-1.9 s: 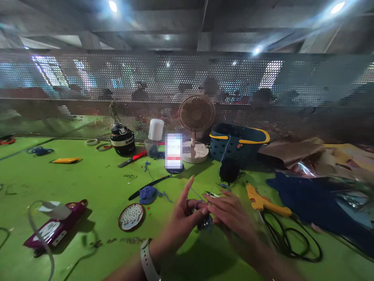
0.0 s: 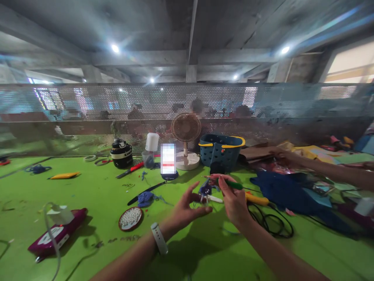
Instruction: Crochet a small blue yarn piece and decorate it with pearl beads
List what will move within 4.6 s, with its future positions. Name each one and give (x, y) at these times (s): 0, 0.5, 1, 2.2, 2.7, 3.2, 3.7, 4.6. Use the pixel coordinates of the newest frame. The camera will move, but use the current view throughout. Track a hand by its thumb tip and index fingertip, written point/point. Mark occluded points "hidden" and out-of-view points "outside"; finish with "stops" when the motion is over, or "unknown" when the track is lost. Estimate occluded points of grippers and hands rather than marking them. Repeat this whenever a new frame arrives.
green-handled crochet hook: (233, 184) (261, 169) (271, 167) (249, 173) (245, 175) (240, 178) (236, 179) (225, 196)
small blue crochet piece: (206, 190) (234, 169) (241, 162) (223, 171) (221, 175) (218, 181) (215, 183) (200, 194)
left hand: (210, 208)/(201, 184) (187, 205)/(188, 206) (126, 242)/(130, 244) (213, 167)/(211, 153) (198, 163)/(201, 154) (198, 168)/(198, 155) (190, 168)/(192, 158) (205, 197)/(198, 176)
right hand: (219, 178)/(214, 177) (251, 158)/(248, 158) (261, 157)/(256, 156) (235, 164)/(231, 164) (230, 167)/(226, 166) (226, 170)/(221, 170) (223, 172)/(218, 171) (210, 189)/(205, 187)

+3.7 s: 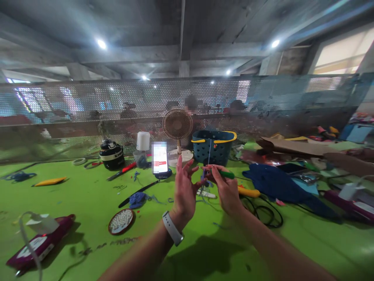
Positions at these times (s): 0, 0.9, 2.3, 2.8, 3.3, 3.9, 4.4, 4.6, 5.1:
green-handled crochet hook: (226, 174) (214, 191) (216, 192) (213, 191) (212, 191) (211, 190) (214, 189) (211, 192) (210, 193)
small blue crochet piece: (205, 179) (189, 192) (186, 196) (181, 202) (183, 207) (184, 209) (183, 205) (184, 207) (184, 209)
left hand: (178, 166)/(181, 155) (194, 194)/(188, 173) (184, 196)/(182, 174) (181, 203)/(183, 183) (182, 206)/(185, 185) stops
right hand: (212, 167)/(208, 167) (198, 186)/(194, 184) (201, 190)/(195, 186) (200, 193)/(193, 192) (198, 194)/(193, 195) (196, 195)/(192, 198) (196, 193)/(192, 196) (195, 194)/(190, 197) (195, 197)/(190, 200)

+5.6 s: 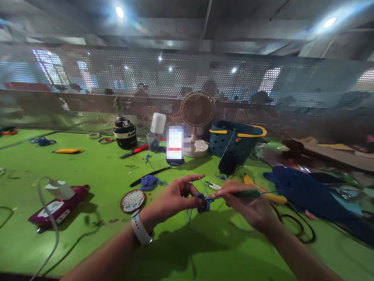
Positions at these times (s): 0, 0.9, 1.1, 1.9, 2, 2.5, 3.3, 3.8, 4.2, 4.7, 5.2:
green-handled crochet hook: (245, 194) (229, 211) (227, 198) (224, 218) (225, 219) (226, 217) (238, 208) (242, 193) (243, 188) (231, 186) (233, 190)
small blue crochet piece: (203, 203) (195, 195) (195, 194) (197, 191) (199, 189) (203, 193) (201, 193) (200, 195) (200, 197) (200, 193) (199, 194)
left hand: (206, 203)/(205, 177) (196, 196)/(202, 174) (195, 195)/(202, 174) (201, 193)/(196, 167) (205, 190)/(190, 165) (207, 192)/(184, 167) (200, 191)/(191, 164) (201, 194)/(194, 165) (200, 197)/(197, 167) (203, 193)/(198, 166) (204, 192)/(195, 165)
right hand: (222, 195)/(217, 197) (210, 200)/(202, 201) (209, 195)/(204, 196) (208, 199)/(199, 195) (209, 201)/(200, 193) (213, 200)/(203, 195) (217, 201)/(208, 197) (221, 191)/(217, 189) (224, 189)/(219, 187) (219, 181)/(216, 184) (219, 185)/(214, 184)

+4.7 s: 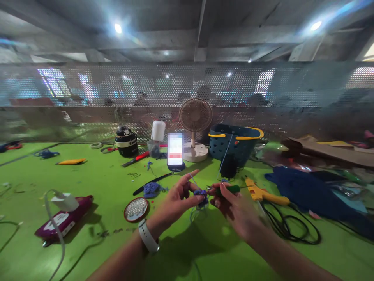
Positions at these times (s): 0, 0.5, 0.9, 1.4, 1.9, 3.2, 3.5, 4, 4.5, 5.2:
green-handled crochet hook: (231, 189) (232, 193) (234, 197) (234, 194) (234, 194) (236, 194) (236, 192) (233, 191) (232, 196) (230, 206)
small blue crochet piece: (201, 197) (201, 199) (196, 196) (196, 201) (196, 201) (196, 206) (196, 205) (198, 202) (197, 197) (199, 204)
left hand: (204, 198)/(198, 171) (205, 196)/(196, 170) (204, 194)/(195, 171) (204, 200)/(189, 170) (202, 203)/(197, 176) (197, 207)/(207, 183) (198, 205)/(206, 182) (200, 204)/(205, 179) (204, 198)/(199, 174) (204, 204)/(202, 176)
right hand: (219, 185)/(216, 188) (219, 189)/(215, 188) (217, 192)/(212, 191) (221, 191)/(217, 192) (221, 193)/(217, 193) (221, 195)/(218, 195) (221, 193)/(217, 194) (221, 190)/(215, 192) (216, 193)/(211, 192) (210, 206)/(207, 199)

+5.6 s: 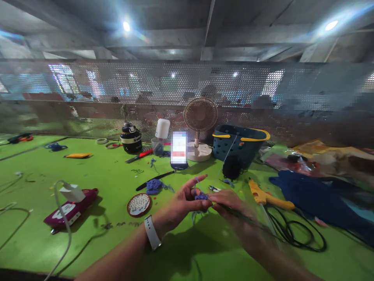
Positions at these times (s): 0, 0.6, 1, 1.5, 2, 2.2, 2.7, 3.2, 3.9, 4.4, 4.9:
green-handled crochet hook: (236, 214) (237, 208) (239, 203) (239, 202) (239, 203) (239, 203) (241, 204) (241, 204) (240, 208) (237, 215) (233, 212)
small blue crochet piece: (202, 200) (204, 198) (203, 194) (201, 193) (200, 193) (199, 192) (200, 193) (201, 192) (199, 191) (199, 191) (201, 193)
left hand: (211, 204)/(207, 176) (212, 200)/(206, 176) (210, 196)/(202, 172) (206, 192)/(199, 172) (204, 191)/(197, 172) (204, 191)/(197, 172) (204, 191)/(197, 171) (206, 192)/(198, 172) (204, 190)/(197, 171) (204, 189)/(195, 170) (208, 192)/(199, 172)
right hand: (215, 206)/(211, 201) (216, 202)/(214, 198) (218, 196)/(215, 194) (218, 197)/(216, 194) (217, 197)/(216, 194) (217, 197)/(215, 195) (219, 197)/(215, 195) (220, 197)/(216, 194) (219, 199)/(216, 199) (216, 203)/(211, 199) (214, 201)/(209, 195)

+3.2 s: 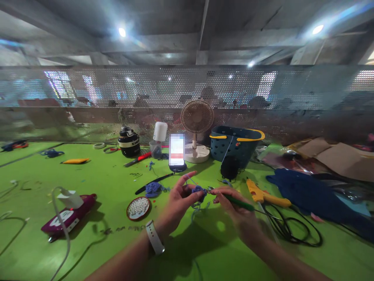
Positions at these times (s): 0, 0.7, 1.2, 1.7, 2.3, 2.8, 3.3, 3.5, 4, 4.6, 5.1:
green-handled crochet hook: (238, 202) (236, 206) (235, 214) (230, 211) (233, 209) (235, 216) (240, 209) (240, 208) (246, 191) (242, 191) (240, 195)
small blue crochet piece: (199, 193) (198, 192) (197, 191) (199, 194) (199, 192) (203, 201) stops
left hand: (204, 192)/(196, 173) (202, 190)/(194, 172) (202, 190)/(193, 171) (205, 192)/(197, 173) (203, 189)/(194, 170) (210, 202)/(183, 166) (208, 199)/(186, 168) (208, 200)/(182, 167) (207, 201)/(191, 169) (209, 202)/(192, 169) (210, 202)/(196, 171)
right hand: (218, 196)/(213, 194) (216, 199)/(213, 199) (214, 203)/(209, 199) (212, 201)/(207, 195) (215, 199)/(210, 195) (214, 204)/(207, 199) (219, 200)/(213, 195) (220, 200)/(215, 197) (224, 193)/(221, 192) (220, 194)/(217, 195) (218, 197)/(214, 197)

